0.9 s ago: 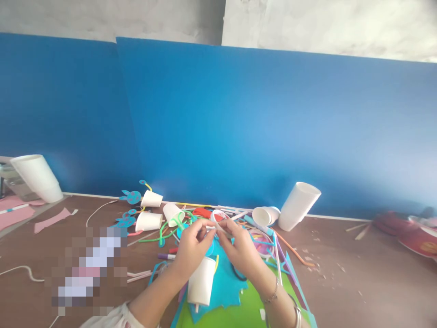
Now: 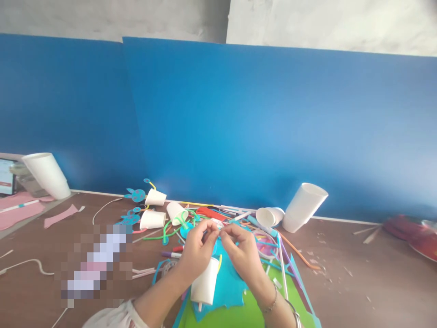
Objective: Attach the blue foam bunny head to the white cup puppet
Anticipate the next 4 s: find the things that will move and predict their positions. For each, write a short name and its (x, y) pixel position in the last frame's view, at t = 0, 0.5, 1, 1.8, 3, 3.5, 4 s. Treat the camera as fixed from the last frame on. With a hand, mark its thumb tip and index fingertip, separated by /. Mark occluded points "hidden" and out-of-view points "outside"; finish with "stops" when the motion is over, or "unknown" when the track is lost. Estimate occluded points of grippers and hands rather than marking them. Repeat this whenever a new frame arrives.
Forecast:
short white tape strip: (217, 225) (233, 223) (218, 225) hidden hidden hidden hidden
left hand: (218, 229)/(216, 236) (211, 217)/(208, 222) (216, 221)/(218, 227) (206, 220)/(221, 216) (217, 232)/(218, 236) (220, 232)/(219, 237) (221, 234)/(219, 239)
right hand: (222, 233)/(218, 240) (237, 230)/(234, 237) (223, 226)/(223, 232) (220, 240)/(218, 220) (225, 232)/(224, 234) stops

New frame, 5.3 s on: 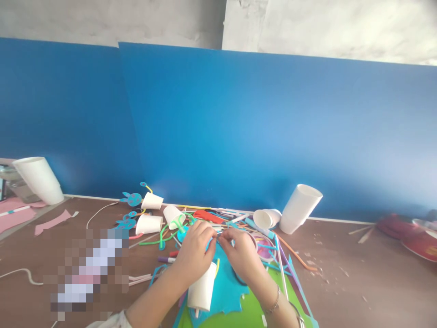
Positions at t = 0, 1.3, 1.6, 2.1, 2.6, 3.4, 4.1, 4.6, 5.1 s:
white cup puppet with blue bunny head: (201, 287) (201, 287) (201, 287) (201, 287) (196, 278) (206, 274) (207, 273) (206, 269) (207, 269)
left hand: (212, 239)/(216, 240) (212, 232)/(211, 237) (217, 232)/(214, 238) (210, 244)/(199, 239) (210, 263)/(201, 232) (215, 261)/(208, 227) (215, 260)/(210, 229) (213, 255)/(206, 223) (213, 256)/(209, 228)
right hand: (221, 238)/(219, 244) (221, 235)/(219, 235) (218, 234)/(222, 239) (226, 240)/(227, 242) (229, 249)/(224, 246) (225, 241)/(224, 239) (224, 241)/(224, 233) (221, 237)/(223, 228) (223, 239)/(224, 227)

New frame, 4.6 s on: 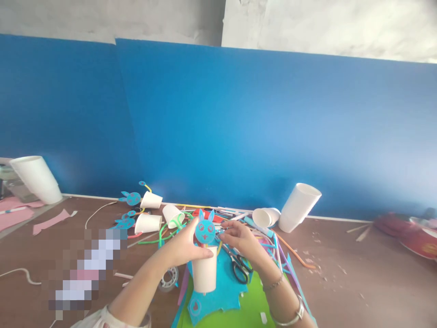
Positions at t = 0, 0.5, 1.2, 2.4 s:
small blue foam piece: (221, 233) (221, 236) (215, 244) (215, 244)
left hand: (212, 254)/(205, 222) (211, 254)/(208, 227) (210, 247)/(195, 216) (90, 288)/(78, 270)
right hand: (220, 236)/(222, 227) (221, 238)/(223, 225) (239, 238)/(233, 238) (233, 238)/(235, 245)

